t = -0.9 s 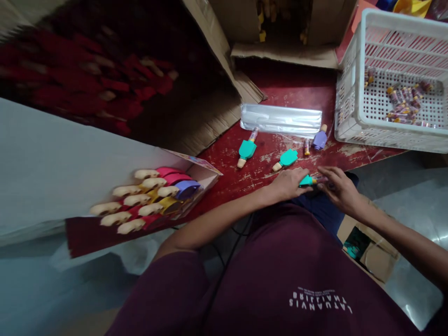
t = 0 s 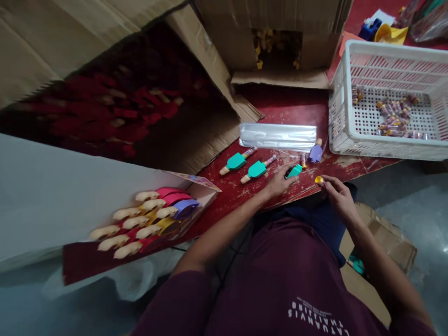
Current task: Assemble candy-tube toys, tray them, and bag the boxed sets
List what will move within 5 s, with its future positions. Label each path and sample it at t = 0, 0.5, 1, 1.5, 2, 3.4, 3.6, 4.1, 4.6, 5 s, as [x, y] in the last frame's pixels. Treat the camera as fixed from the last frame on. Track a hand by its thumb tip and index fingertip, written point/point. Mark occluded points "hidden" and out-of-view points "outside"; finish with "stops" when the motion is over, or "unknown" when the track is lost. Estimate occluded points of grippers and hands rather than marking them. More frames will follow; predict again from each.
teal popsicle-shaped toy: [294, 172] [318, 198] [316, 213] [321, 209] [318, 212] [327, 219] [329, 217] [325, 208] [327, 219] [319, 221]
candy tube with yellow cap: [320, 181] [340, 199] [335, 217] [338, 213] [337, 216] [343, 223] [345, 222] [341, 212] [336, 220] [333, 227]
left hand: [298, 178]/[298, 168] [327, 211]/[329, 199] [322, 225]/[323, 216] [326, 224]/[321, 214] [328, 232]/[325, 220] [331, 232]/[333, 221] [328, 227]/[331, 217] [326, 218]/[326, 210] [322, 216]/[324, 213] [324, 240]/[316, 226]
right hand: [324, 184]/[321, 178] [338, 205]/[333, 195] [332, 219]/[329, 215] [336, 218]/[330, 208] [337, 224]/[328, 213] [343, 231]/[334, 220] [341, 225]/[336, 223] [338, 216]/[337, 210] [334, 212]/[338, 230] [336, 228]/[325, 223]

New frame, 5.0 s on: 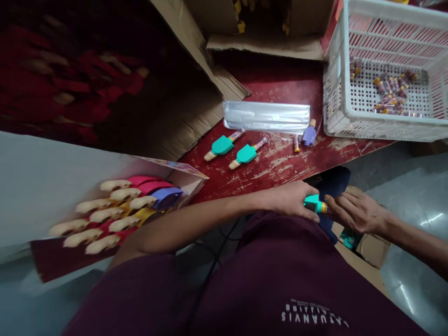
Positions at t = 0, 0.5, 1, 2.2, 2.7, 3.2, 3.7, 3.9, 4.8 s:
teal popsicle-shaped toy: [246, 154] [246, 154] [246, 154] [246, 154] [246, 154] [240, 149] [169, 202] [111, 182] [146, 163]
teal popsicle-shaped toy: [313, 203] [313, 197] [308, 208] [262, 173] [246, 178] [271, 159] stops
candy tube with yellow cap: [327, 208] [327, 198] [324, 212] hidden hidden hidden [290, 162] stops
candy tube with yellow cap: [260, 144] [260, 144] [260, 144] [260, 144] [260, 144] [245, 135] hidden hidden hidden
printed display box with lid: [126, 210] [126, 210] [126, 210] [126, 210] [126, 210] [126, 210] [126, 210] [126, 210] [133, 196]
left hand: [317, 221]/[310, 208] [309, 201]/[309, 194] [311, 220]/[306, 210] [270, 177]/[264, 172] [220, 171]/[214, 161] [243, 160]/[238, 147] [175, 208]/[157, 198] [126, 186]/[110, 182] [147, 169]/[142, 161]
right hand: [330, 209]/[319, 205] [322, 198]/[324, 203] [320, 214]/[324, 216] [268, 178]/[249, 166] [251, 179]/[248, 168] [276, 160]/[272, 149] [197, 193]/[173, 178] [203, 182]/[200, 158] [196, 167]/[197, 168]

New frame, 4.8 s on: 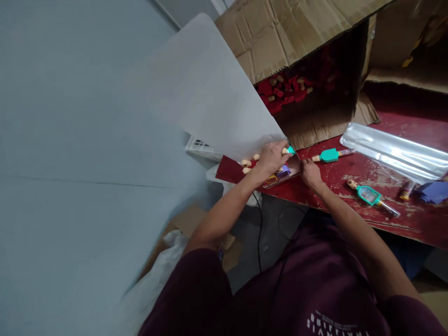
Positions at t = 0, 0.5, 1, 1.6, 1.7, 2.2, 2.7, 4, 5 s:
teal popsicle-shaped toy: [368, 195] [368, 195] [368, 195] [368, 195] [368, 195] [368, 195] hidden [359, 187] [283, 164]
teal popsicle-shaped toy: [329, 155] [329, 155] [329, 155] [329, 155] [329, 155] [326, 150] [295, 156] [293, 154] [286, 152]
left hand: [289, 154]/[289, 148] [291, 155]/[290, 148] [292, 155]/[291, 149] [289, 150]/[290, 146] [289, 150]/[290, 147] [289, 146]/[290, 148] [294, 159]/[301, 142] [295, 152]/[293, 146] [282, 171]/[283, 159]
right hand: [303, 164]/[302, 164] [304, 165]/[302, 165] [305, 165]/[303, 165] [306, 167]/[305, 166] [306, 166]/[306, 166] [330, 155]/[328, 146] [292, 163]/[292, 156] [359, 189]/[360, 184] [295, 166]/[294, 154]

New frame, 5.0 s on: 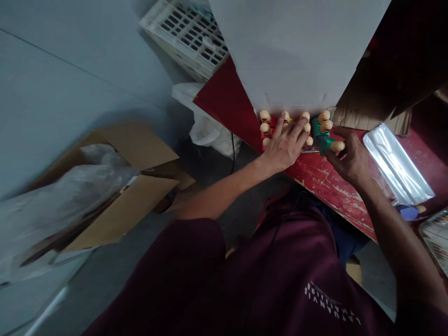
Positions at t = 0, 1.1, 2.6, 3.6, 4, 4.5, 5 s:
teal popsicle-shaped toy: [328, 146] hidden [319, 141] [326, 140] hidden hidden hidden
printed display box with lid: [295, 131] [295, 131] [295, 131] [297, 125] [296, 154] [354, 167] [379, 170]
left hand: [305, 148]/[313, 134] [307, 147]/[309, 141] [301, 142]/[310, 131] [150, 14]/[232, 71] [285, 168]/[274, 134] [325, 173]/[317, 161] [347, 200]/[354, 193]

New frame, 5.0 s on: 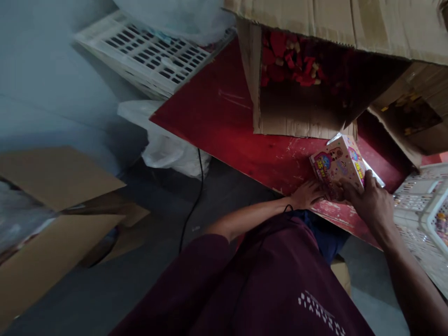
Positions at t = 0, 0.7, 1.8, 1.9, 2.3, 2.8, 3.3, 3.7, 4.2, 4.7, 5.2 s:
printed display box with lid: [340, 168] [340, 169] [344, 169] [344, 169] [351, 168] [347, 179] [339, 179] [257, 148] [328, 183] [329, 184] [332, 186]
clear plastic bag: hidden hidden hidden hidden hidden hidden hidden hidden [354, 169] [356, 169] outside
left hand: [322, 199]/[327, 192] [317, 179]/[320, 173] [314, 169]/[315, 155] [313, 171]/[314, 156] [342, 149]/[345, 138] [367, 168]/[364, 160] [346, 161]/[337, 156] [252, 129]/[245, 131] [330, 165]/[321, 164] [333, 166]/[325, 162] [393, 153]/[379, 143]
right hand: [344, 183]/[363, 173] [340, 188]/[361, 170] [342, 189]/[359, 171] [342, 188]/[359, 169] [341, 189]/[358, 172] [353, 172]/[362, 161] [381, 178]/[379, 168] [354, 182]/[350, 179] [357, 166]/[356, 168] [366, 158]/[367, 160] outside

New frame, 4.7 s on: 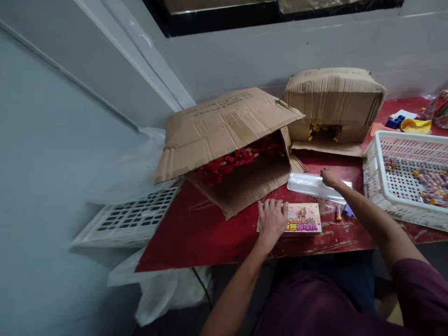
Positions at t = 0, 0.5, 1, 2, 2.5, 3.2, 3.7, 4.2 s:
clear plastic bag: [319, 185] [333, 138] [366, 191] [388, 215] [444, 245] [414, 231] [383, 218] [421, 250]
left hand: [286, 204]/[283, 203] [303, 171]/[298, 168] [356, 172]/[350, 178] unknown
right hand: [318, 173]/[321, 173] [358, 123]/[358, 133] [419, 179]/[419, 180] [444, 184]/[445, 190] unknown

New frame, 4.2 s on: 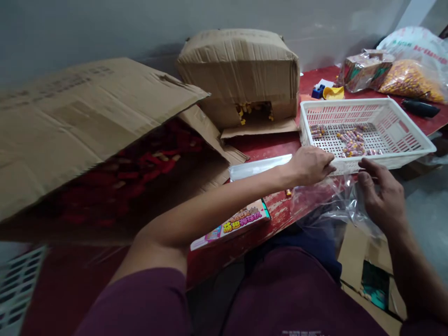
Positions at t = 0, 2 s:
clear plastic bag: [336, 198] [235, 167]
left hand: [334, 167]/[325, 166] [203, 198]/[211, 191]
right hand: [352, 173]/[353, 161] [257, 180]/[257, 178]

